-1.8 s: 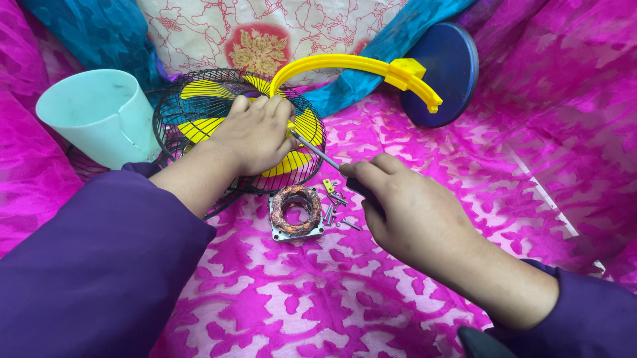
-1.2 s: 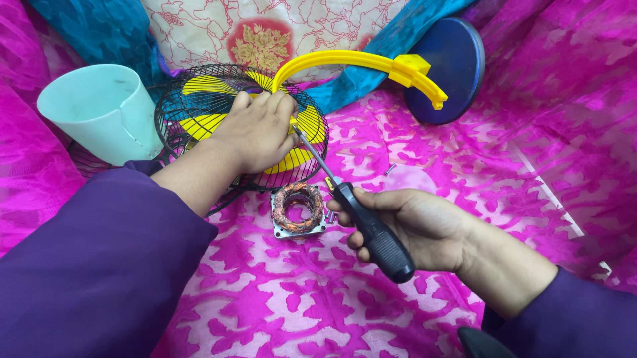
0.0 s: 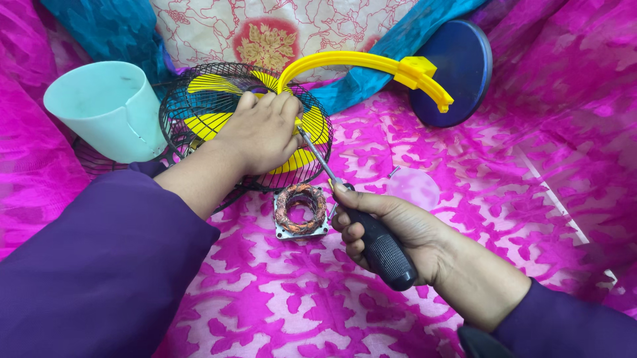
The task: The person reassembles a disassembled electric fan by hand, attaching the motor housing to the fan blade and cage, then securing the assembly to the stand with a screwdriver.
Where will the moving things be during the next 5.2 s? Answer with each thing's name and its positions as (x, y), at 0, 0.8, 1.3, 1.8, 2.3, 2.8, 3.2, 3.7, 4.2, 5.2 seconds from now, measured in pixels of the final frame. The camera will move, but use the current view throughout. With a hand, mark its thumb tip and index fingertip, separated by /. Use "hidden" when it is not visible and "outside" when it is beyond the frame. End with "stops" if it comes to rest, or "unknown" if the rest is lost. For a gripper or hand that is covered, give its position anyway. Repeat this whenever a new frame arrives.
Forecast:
black-handled screwdriver: (358, 215) (364, 197) (358, 212) (357, 208) (364, 203) (359, 204) (373, 202) (372, 197) (370, 193) (363, 206)
right hand: (343, 186)/(344, 210) (362, 175)/(350, 192) (345, 176)/(342, 208) (353, 172)/(335, 208) (358, 175)/(349, 194) (346, 165)/(338, 208) (342, 175)/(355, 203) (355, 185)/(349, 188) (378, 183)/(355, 174) (360, 204)/(339, 199)

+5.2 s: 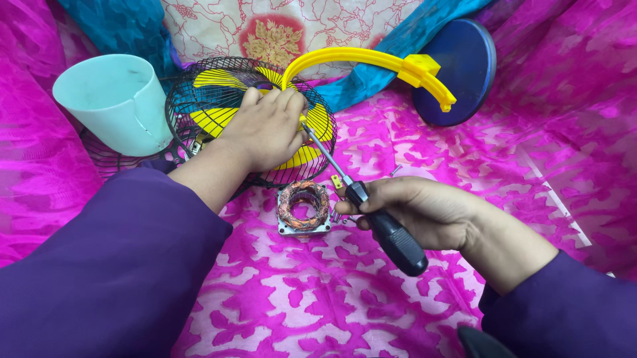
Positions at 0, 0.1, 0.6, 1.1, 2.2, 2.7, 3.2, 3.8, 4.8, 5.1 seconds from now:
black-handled screwdriver: (366, 205) (367, 204) (366, 179) (390, 179) (383, 187) (371, 192) (365, 205) (373, 194) (377, 193) (373, 189)
right hand: (364, 202)/(342, 197) (370, 185)/(344, 195) (365, 192)/(368, 169) (413, 172)/(365, 185) (391, 165)/(362, 188) (371, 180)/(368, 177) (362, 194)/(354, 201) (371, 173)/(355, 171) (367, 182)/(350, 169) (347, 197)/(344, 192)

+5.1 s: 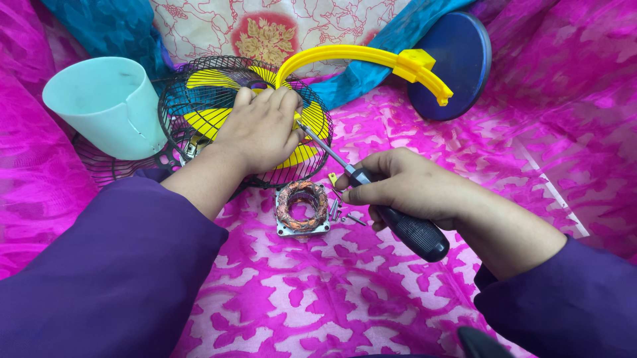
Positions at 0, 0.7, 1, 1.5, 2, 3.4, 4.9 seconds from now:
black-handled screwdriver: (369, 189) (375, 188) (362, 188) (386, 182) (362, 209) stops
right hand: (344, 197)/(341, 192) (349, 195)/(346, 172) (341, 190)/(335, 181) (357, 187)/(366, 160) (346, 189)/(347, 170) (303, 122)/(305, 134) (306, 121)/(303, 132)

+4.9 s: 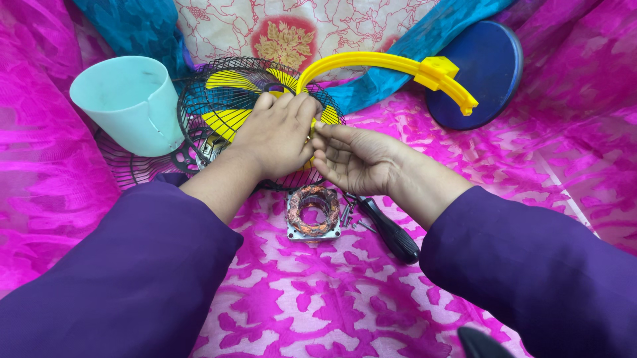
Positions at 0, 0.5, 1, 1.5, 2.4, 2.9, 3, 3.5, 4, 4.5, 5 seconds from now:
small metal screw: hidden hidden hidden (315, 131) (317, 133) (314, 134) (312, 136) (355, 165) hidden hidden hidden
left hand: (313, 147)/(314, 111) (316, 147)/(314, 112) (313, 145)/(314, 112) (313, 146)/(312, 112) (314, 145)/(313, 112) (315, 142)/(312, 112) (315, 141)/(312, 112) (326, 137)/(313, 112) (325, 144)/(313, 115) (317, 143)/(313, 113) (317, 144)/(312, 117)
right hand: (322, 125)/(318, 137) (320, 127)/(317, 136) (316, 127)/(315, 138) (324, 124)/(317, 141) (324, 129)/(316, 142) (318, 132)/(325, 145) (317, 133)/(325, 145) (359, 172)/(361, 170) (367, 183)/(367, 180) (318, 144)/(326, 135) (313, 136)/(326, 139)

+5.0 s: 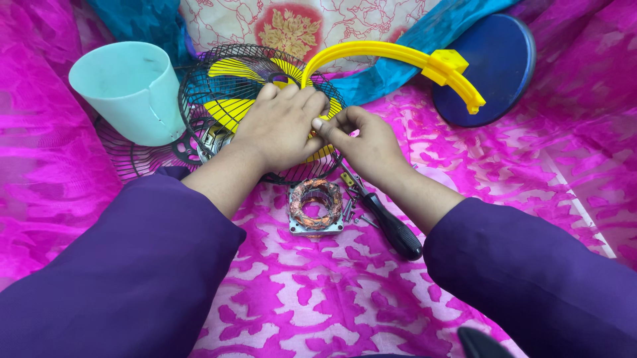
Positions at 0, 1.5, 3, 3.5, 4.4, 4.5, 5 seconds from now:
fan stand with yellow curved bracket and blue base: (447, 66) (449, 63) (444, 4) (375, 24) (397, 78) (399, 76) (362, 82)
black and yellow wire fan cage: (263, 112) (278, 105) (286, 111) stops
small yellow plastic clip: (322, 118) (385, 182) stops
left hand: (322, 137)/(318, 109) (319, 120)/(319, 90) (405, 9)/(418, 27) (360, 16)/(381, 39) (395, 52)/(388, 47) (390, 56)/(384, 61) (360, 50)/(366, 65)
right hand: (319, 129)/(331, 132) (462, 95)/(487, 75) (382, 129)/(425, 64) (439, 141)/(446, 114) (427, 76)/(411, 73) (431, 70)/(414, 75) (383, 166)/(382, 161)

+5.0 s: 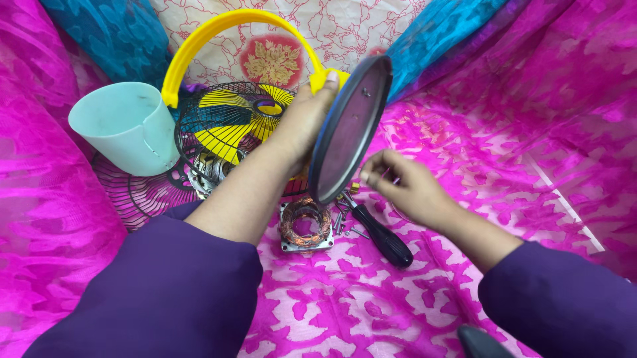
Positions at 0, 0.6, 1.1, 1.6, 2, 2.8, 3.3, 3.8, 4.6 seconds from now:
black-handled screwdriver: (366, 218) (378, 212) (415, 209) (416, 179) (408, 171) (419, 150) (430, 160) (426, 153) (416, 157)
fan stand with yellow curved bracket and blue base: (333, 104) (293, 118) hidden hidden hidden hidden hidden hidden hidden
left hand: (332, 76)/(341, 89) (290, 94)/(307, 99) unknown
right hand: (365, 178)/(365, 174) (383, 219)/(375, 196) (414, 203)/(403, 196) (428, 175)/(410, 166) (417, 164)/(401, 161) (419, 165)/(426, 141) (437, 153)/(426, 164) (427, 165)/(439, 136) (414, 168)/(419, 161)

